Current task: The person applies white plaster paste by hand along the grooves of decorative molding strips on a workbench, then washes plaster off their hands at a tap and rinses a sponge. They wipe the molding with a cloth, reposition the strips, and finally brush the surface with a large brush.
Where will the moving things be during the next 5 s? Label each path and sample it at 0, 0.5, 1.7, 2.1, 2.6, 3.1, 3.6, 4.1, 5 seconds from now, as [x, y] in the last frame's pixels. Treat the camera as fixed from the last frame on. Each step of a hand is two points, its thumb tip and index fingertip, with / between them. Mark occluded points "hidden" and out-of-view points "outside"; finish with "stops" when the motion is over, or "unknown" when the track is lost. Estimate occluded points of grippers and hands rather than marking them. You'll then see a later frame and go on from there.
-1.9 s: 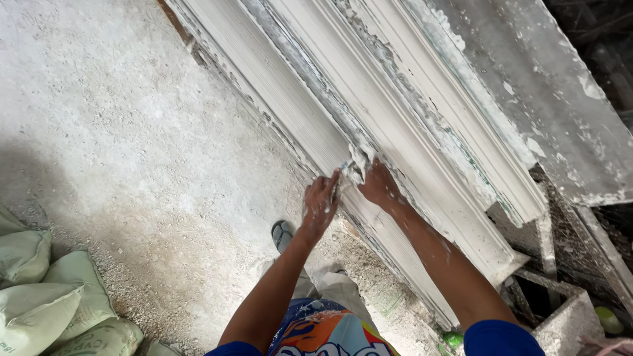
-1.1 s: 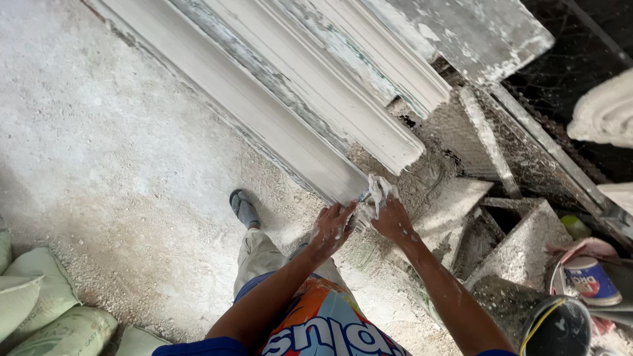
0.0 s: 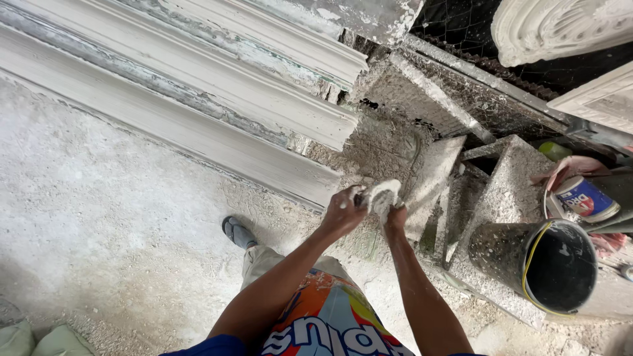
curved blue-and-white scraper: [382, 189] [354, 180] [14, 201] outside outside outside outside hidden hidden
left hand: [365, 203]/[363, 189] [334, 214]/[332, 214] [23, 225]/[30, 219] outside outside outside outside outside outside
right hand: [390, 188]/[385, 186] [422, 146]/[424, 151] [66, 191]/[77, 184] outside outside outside outside outside outside

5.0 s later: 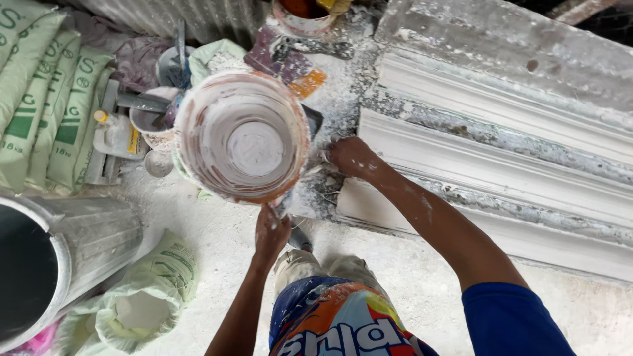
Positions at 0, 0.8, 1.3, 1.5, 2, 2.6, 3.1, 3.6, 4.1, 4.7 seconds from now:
curved blue-and-white scraper: hidden [452, 274] [618, 355] outside outside outside outside outside outside outside
red-and-white plastic scraper card: hidden [476, 294] outside outside outside outside outside outside outside outside
small blue scraper card: hidden [540, 344] outside outside outside hidden hidden hidden hidden hidden
left hand: [287, 211]/[269, 198] [447, 300]/[449, 277] outside outside outside outside outside outside outside outside
right hand: [332, 163]/[331, 159] outside/[529, 354] outside outside outside outside outside outside outside outside

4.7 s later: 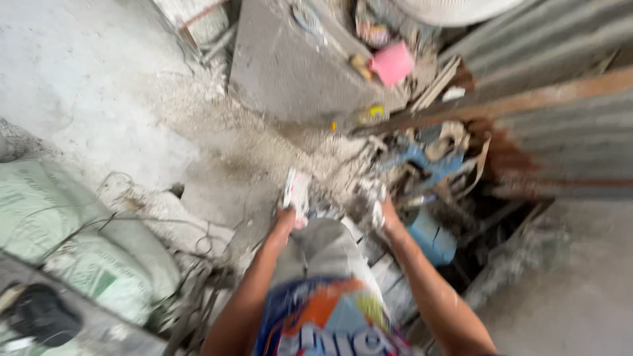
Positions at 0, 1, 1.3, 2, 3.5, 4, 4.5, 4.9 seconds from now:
curved blue-and-white scraper: [289, 188] [292, 188] [279, 170] [282, 162] stops
red-and-white plastic scraper card: [300, 196] [299, 188] [289, 171] stops
left hand: [296, 201]/[296, 198] [300, 186]/[296, 190] [293, 163]/[291, 166] [350, 160]/[354, 155] [347, 151]/[351, 148] [345, 149]/[349, 146] [343, 148]/[344, 149] [350, 151]/[351, 151]
right hand: [363, 191]/[359, 185] [330, 180]/[331, 173] [326, 151]/[327, 146] [349, 150]/[345, 146] [344, 147]/[338, 152] [338, 148]/[334, 151] [342, 155]/[338, 154] [337, 153]/[336, 152]

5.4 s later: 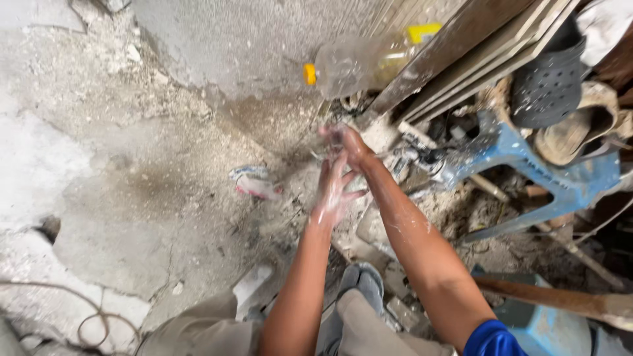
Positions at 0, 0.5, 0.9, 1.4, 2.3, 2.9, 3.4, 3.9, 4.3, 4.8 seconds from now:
left hand: [346, 157]/[341, 153] [386, 137]/[378, 140] [365, 132]/[355, 119] [397, 181]/[369, 165] [375, 130]/[369, 128] [360, 175]/[364, 150] [368, 177]/[368, 152] [367, 177]/[372, 153] [338, 167]/[335, 140] [259, 194]/[263, 178]
right hand: [331, 118]/[317, 126] [361, 143]/[351, 144] [339, 150]/[334, 154] [314, 144]/[323, 148] [337, 174]/[368, 150] [358, 141]/[355, 139] [352, 147]/[351, 148] [378, 136]/[362, 148] [365, 131]/[352, 145] [356, 160]/[350, 178]

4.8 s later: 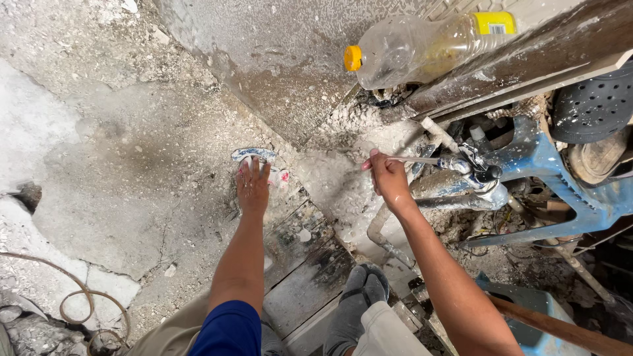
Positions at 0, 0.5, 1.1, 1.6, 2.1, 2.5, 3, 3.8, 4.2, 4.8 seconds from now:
red-and-white plastic scraper card: [272, 174] [274, 173] [376, 151] [378, 163] [357, 149] [368, 162] [389, 178] hidden hidden hidden
small blue scraper card: hidden hidden hidden hidden [372, 136] [379, 131] [375, 141] [371, 166] [372, 177] [377, 165]
left hand: [263, 174]/[269, 158] [269, 178]/[267, 170] [363, 158]/[361, 145] [376, 159]/[367, 153] [352, 150]/[350, 148] [359, 164]/[356, 157] [374, 183]/[370, 175] [364, 143]/[361, 140] [359, 145]/[358, 140] [377, 162]/[379, 143]
right hand: [376, 150]/[367, 169] [360, 169]/[352, 181] [377, 155]/[363, 153] [389, 151]/[379, 151] [371, 139]/[361, 140] [374, 132]/[369, 129] [391, 122]/[371, 127] [379, 139]/[357, 148] [379, 144]/[357, 158] [394, 127]/[357, 128]

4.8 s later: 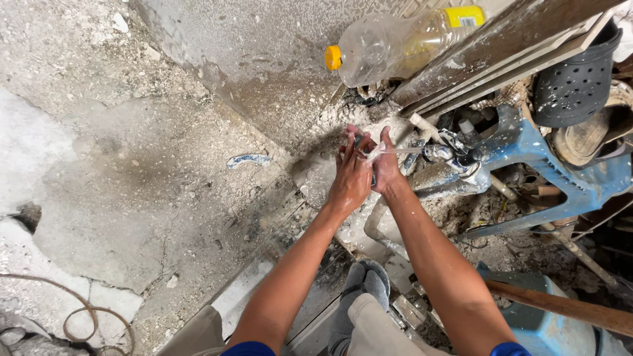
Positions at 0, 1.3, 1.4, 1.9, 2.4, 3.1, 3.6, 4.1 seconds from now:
red-and-white plastic scraper card: hidden [343, 160] [352, 166] [357, 171] [365, 171] [374, 155] [375, 176] [371, 170]
small blue scraper card: [370, 163] [365, 162] [360, 163] [368, 149] [370, 149] [378, 159] [369, 147] [337, 131]
left hand: [369, 159]/[370, 141] [346, 143]/[350, 141] [346, 146]/[358, 139] [360, 150]/[351, 144] [367, 153]/[348, 143] [372, 171]/[367, 166] [366, 158]/[362, 153] [342, 140]/[340, 144]
right hand: [384, 125]/[348, 129] [373, 138]/[357, 153] [372, 139]/[355, 157] [381, 136]/[355, 145] [371, 141]/[352, 140] [380, 126]/[362, 119] [383, 128]/[350, 139] [370, 142]/[356, 142]

